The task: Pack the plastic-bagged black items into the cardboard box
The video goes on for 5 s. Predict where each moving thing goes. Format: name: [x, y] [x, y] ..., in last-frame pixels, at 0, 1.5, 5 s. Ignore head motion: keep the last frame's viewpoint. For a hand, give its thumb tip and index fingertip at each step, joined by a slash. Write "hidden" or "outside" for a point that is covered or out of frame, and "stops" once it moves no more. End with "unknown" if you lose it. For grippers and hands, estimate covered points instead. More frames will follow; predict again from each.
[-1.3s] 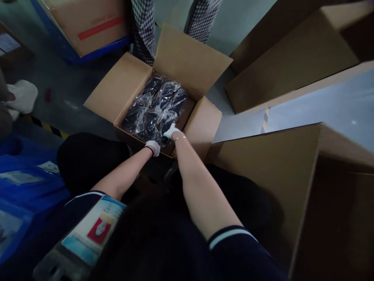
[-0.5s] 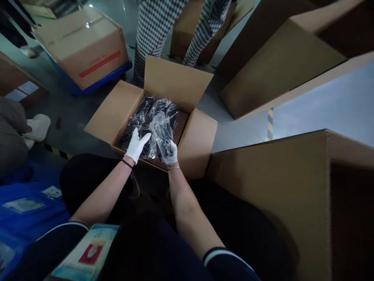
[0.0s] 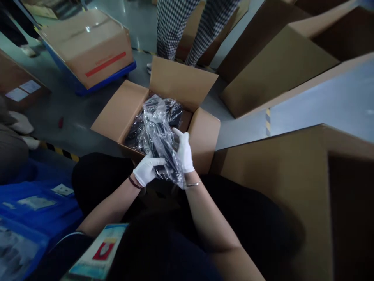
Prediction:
bundle of plastic-bagged black items: [162, 148] [171, 160] [183, 157]
left hand: [168, 160]/[168, 151] [167, 165]/[170, 165] [155, 140]/[149, 137]
right hand: [184, 133]/[170, 129] [182, 150]/[181, 157] [181, 152]/[184, 148]

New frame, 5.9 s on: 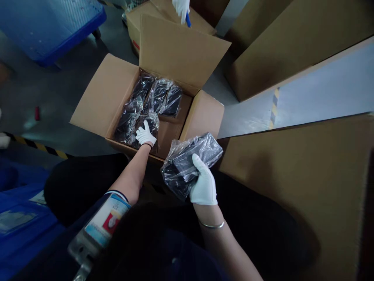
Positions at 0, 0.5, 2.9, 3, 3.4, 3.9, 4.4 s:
bundle of plastic-bagged black items: [188, 164] [191, 165] hidden hidden outside [223, 148] [217, 151]
plastic-bagged black item: [149, 127] [158, 128] hidden hidden hidden hidden hidden
left hand: [153, 139]/[144, 121] [152, 129]/[157, 127] outside outside [302, 191]/[299, 188] [295, 185]/[280, 189] [308, 188]/[290, 193]

